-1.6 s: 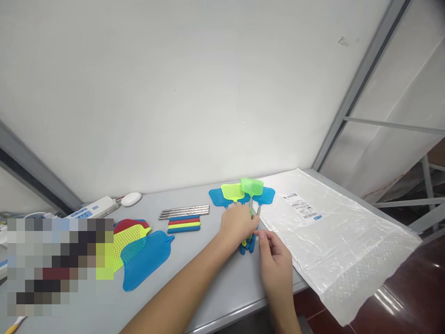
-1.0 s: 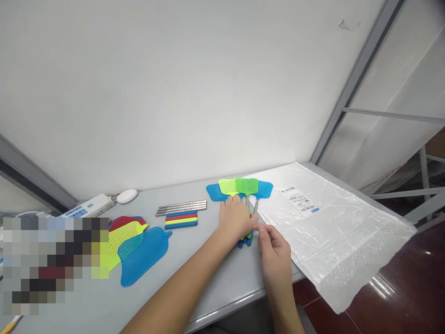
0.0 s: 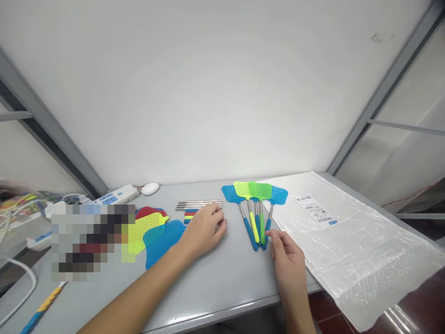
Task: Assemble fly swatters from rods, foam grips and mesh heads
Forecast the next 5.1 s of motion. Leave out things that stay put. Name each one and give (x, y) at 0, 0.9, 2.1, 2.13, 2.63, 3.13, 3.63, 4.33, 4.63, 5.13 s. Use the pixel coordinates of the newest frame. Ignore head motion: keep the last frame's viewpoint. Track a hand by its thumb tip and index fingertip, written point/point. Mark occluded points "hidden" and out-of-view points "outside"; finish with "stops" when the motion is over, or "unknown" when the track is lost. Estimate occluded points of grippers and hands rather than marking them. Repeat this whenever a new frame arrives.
telescopic metal rod: (200, 201) (200, 201) (200, 201) (200, 201) (200, 201) (200, 201) (197, 201) (211, 164) (240, 207) (233, 242)
blue foam grip: (188, 222) (188, 222) (188, 222) (188, 222) (188, 222) (188, 222) (188, 222) (188, 222) (199, 228) (210, 235)
left hand: (224, 219)/(223, 227) (257, 226)/(261, 217) (252, 230)/(256, 219) (249, 231)/(253, 220) (190, 248)/(198, 237) (187, 240)/(195, 223) (188, 234)/(191, 221) (188, 233)/(194, 224) (184, 234)/(191, 227) (198, 243)/(206, 235)
right hand: (273, 233)/(266, 232) (260, 209)/(263, 216) (264, 205)/(267, 213) (263, 205)/(266, 212) (203, 206)/(207, 201) unknown

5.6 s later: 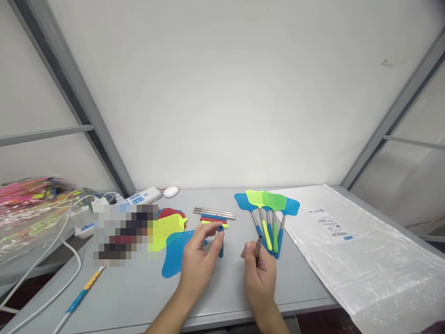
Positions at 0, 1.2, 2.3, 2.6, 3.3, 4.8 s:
telescopic metal rod: (258, 249) (231, 226) (235, 228) (227, 230) (224, 231) (180, 211)
blue foam grip: (221, 242) (224, 254) (230, 254) hidden hidden (177, 234)
left hand: (220, 235)/(219, 228) (232, 249)/(239, 239) (235, 252)/(243, 243) (233, 253)/(240, 245) (231, 251)/(237, 243) (183, 214)/(183, 226)
right hand: (247, 246)/(246, 263) (212, 225)/(218, 244) (232, 210)/(233, 240) (225, 210)/(226, 239) (219, 210)/(220, 239) (193, 284)/(194, 254)

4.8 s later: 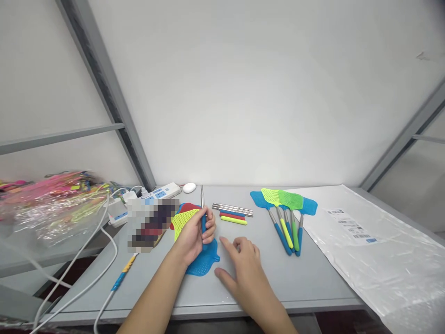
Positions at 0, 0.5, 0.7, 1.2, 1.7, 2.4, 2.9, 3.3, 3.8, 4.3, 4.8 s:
telescopic metal rod: (202, 204) (204, 206) (211, 209) (205, 207) (213, 215) (216, 224) (213, 223) (216, 221) (230, 225) (230, 227) (232, 228)
blue foam grip: (204, 225) (206, 235) (211, 238) (210, 239) (218, 242) (220, 246) (222, 249) (226, 248) hidden hidden hidden
blue mesh swatter head: (204, 259) (229, 280) (224, 278) (237, 252) (246, 244) (250, 243) (252, 236) (254, 221) (257, 194) (238, 192) (237, 195)
left hand: (209, 206)/(209, 217) (213, 210)/(212, 223) (218, 214)/(218, 228) (211, 209)/(216, 226) (225, 218)/(224, 225) (221, 220)/(225, 234) (213, 216)/(219, 231) (217, 217)/(224, 218) (235, 226)/(239, 233) (236, 225)/(238, 236) (234, 226)/(238, 238)
right hand: (219, 271)/(218, 244) (236, 260)/(242, 267) (225, 263)/(235, 248) (243, 243)/(256, 259) (261, 244)/(255, 251) (266, 245)/(259, 240) (267, 239)/(261, 236) (268, 218)/(262, 231) (254, 205)/(248, 220) (241, 205)/(242, 225) (238, 210)/(250, 240)

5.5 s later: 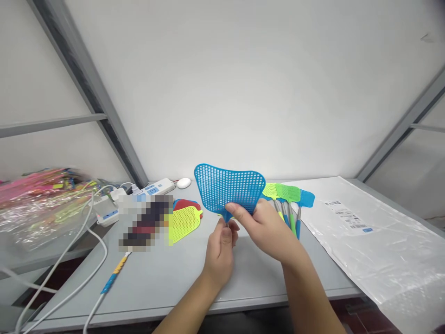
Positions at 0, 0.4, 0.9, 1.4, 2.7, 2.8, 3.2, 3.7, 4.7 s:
telescopic metal rod: (226, 225) (239, 219) (241, 216) (224, 226) (222, 249) (223, 250) (228, 246) (224, 233) (248, 243)
blue foam grip: hidden hidden hidden hidden (206, 251) (206, 254) (206, 265) (206, 284) (213, 297)
blue mesh swatter head: (229, 190) (261, 180) (266, 181) (253, 211) (258, 245) (260, 247) (268, 236) (234, 203) (275, 200)
left hand: (228, 227)/(237, 234) (240, 225)/(240, 241) (241, 221)/(236, 246) (221, 228)/(219, 238) (210, 252)/(215, 249) (211, 252)/(215, 252) (216, 252)/(220, 247) (224, 236)/(231, 239) (236, 256)/(234, 280)
right hand: (232, 204)/(242, 228) (252, 195)/(266, 215) (256, 194)/(270, 215) (237, 241)/(237, 237) (235, 255)/(233, 243) (237, 253)/(234, 249) (242, 242)/(237, 245) (246, 228)/(238, 223) (263, 217)/(254, 223)

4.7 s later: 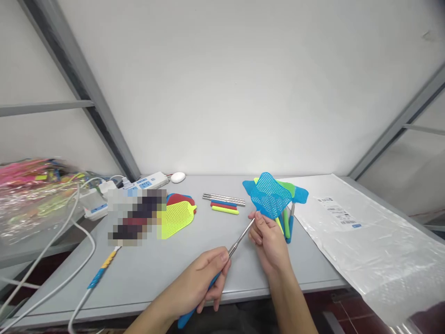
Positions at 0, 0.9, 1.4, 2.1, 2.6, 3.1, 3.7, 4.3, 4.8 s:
telescopic metal rod: (241, 238) (243, 224) (267, 222) (255, 218) (254, 213) (279, 209) (280, 216) (282, 207) (292, 202)
blue foam grip: (204, 291) (201, 292) (200, 300) (186, 304) (187, 304) (193, 302) (198, 319) (188, 321) hidden
blue mesh swatter head: (270, 196) (274, 177) (317, 164) (299, 165) (294, 159) (340, 148) (333, 153) (345, 137) (375, 146)
left hand: (229, 251)/(226, 274) (223, 250)/(222, 273) (230, 259)/(224, 283) (225, 251)/(229, 270) (225, 251)/(226, 269) (232, 260)/(226, 280) (241, 263)/(234, 288) (237, 265)/(231, 289) (220, 252)/(214, 267)
right hand: (258, 212)/(248, 218) (237, 227)/(230, 239) (283, 199)/(275, 205) (253, 215)/(243, 222) (249, 216)/(242, 222) (284, 200)/(276, 208) (275, 211)/(269, 221) (246, 241)/(241, 256) (269, 212)/(262, 218)

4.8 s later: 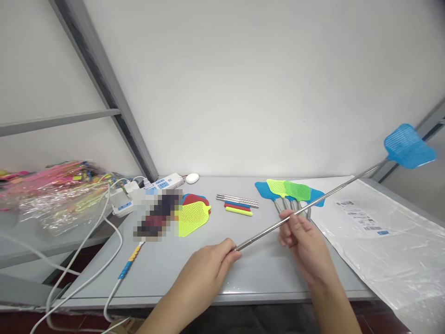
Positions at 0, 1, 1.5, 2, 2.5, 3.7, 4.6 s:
telescopic metal rod: (311, 205) (346, 209) (304, 229) (295, 235) (299, 233) (302, 242) (297, 241)
blue foam grip: hidden hidden (203, 235) (194, 240) (197, 238) (210, 242) (203, 242)
blue mesh swatter head: (408, 148) (416, 199) (421, 225) (424, 229) (426, 231) (405, 245) (401, 247)
left hand: (236, 252)/(231, 267) (238, 250)/(228, 258) (205, 231)/(193, 225) (195, 238)/(181, 231) (190, 234)/(184, 229) (203, 237)/(201, 240) (193, 235)/(190, 241)
right hand: (286, 215)/(278, 220) (275, 227)/(267, 237) (278, 223)/(268, 229) (277, 228)/(265, 236) (272, 230)/(268, 233) (253, 237)/(249, 238) (267, 236)/(260, 237)

